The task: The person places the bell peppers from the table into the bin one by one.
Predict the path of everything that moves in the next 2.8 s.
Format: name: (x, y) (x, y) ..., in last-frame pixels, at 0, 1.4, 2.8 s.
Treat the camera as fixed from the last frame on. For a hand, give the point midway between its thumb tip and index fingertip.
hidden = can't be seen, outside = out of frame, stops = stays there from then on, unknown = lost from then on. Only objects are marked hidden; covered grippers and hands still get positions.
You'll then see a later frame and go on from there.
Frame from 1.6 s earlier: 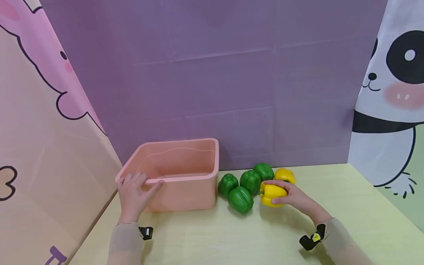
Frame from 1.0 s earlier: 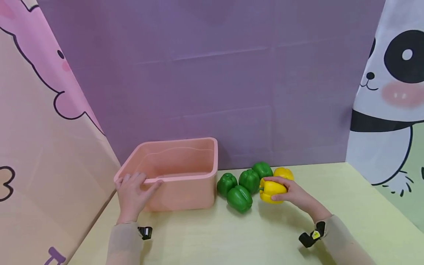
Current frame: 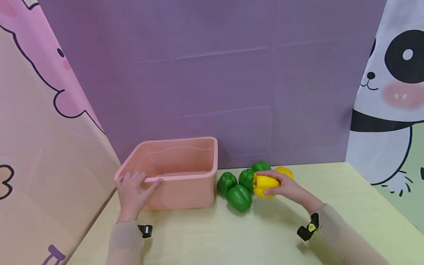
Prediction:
yellow bell pepper: (266, 185) (257, 177) (236, 153)
right hand: (254, 181) (245, 173) (225, 150)

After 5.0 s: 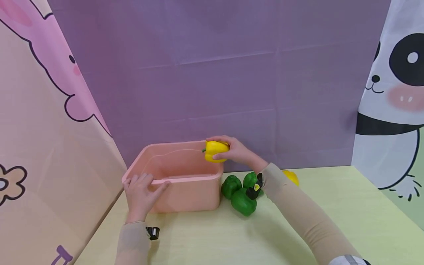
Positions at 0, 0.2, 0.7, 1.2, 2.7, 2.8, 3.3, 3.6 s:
yellow bell pepper: (217, 152) (216, 152) (214, 154) (211, 157) (206, 162) (206, 163) (205, 167) hidden
right hand: (205, 148) (204, 149) (203, 151) (199, 153) (195, 160) (195, 161) (194, 167) unknown

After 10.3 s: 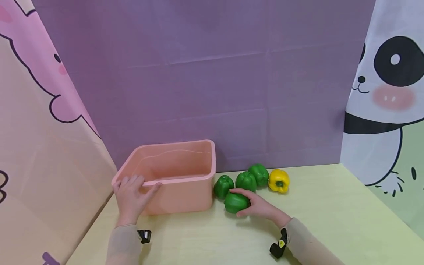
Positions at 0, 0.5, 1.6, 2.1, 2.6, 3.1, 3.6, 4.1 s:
green bell pepper: (237, 203) (236, 203) (238, 200) (239, 198) (240, 196) (243, 192) stops
right hand: (227, 199) (226, 199) (229, 196) (230, 193) (230, 192) (234, 188) stops

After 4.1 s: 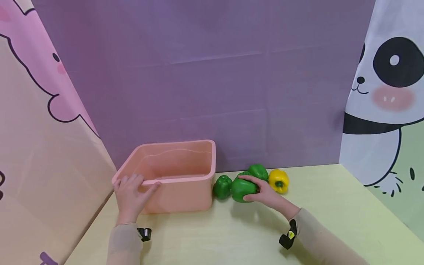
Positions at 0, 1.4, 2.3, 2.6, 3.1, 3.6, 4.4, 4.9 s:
green bell pepper: (244, 190) (240, 177) (233, 165) (229, 160) (226, 154) (221, 152) (213, 146) (209, 144)
right hand: (235, 185) (230, 173) (224, 162) (220, 156) (217, 151) (212, 148) (204, 143) (200, 140)

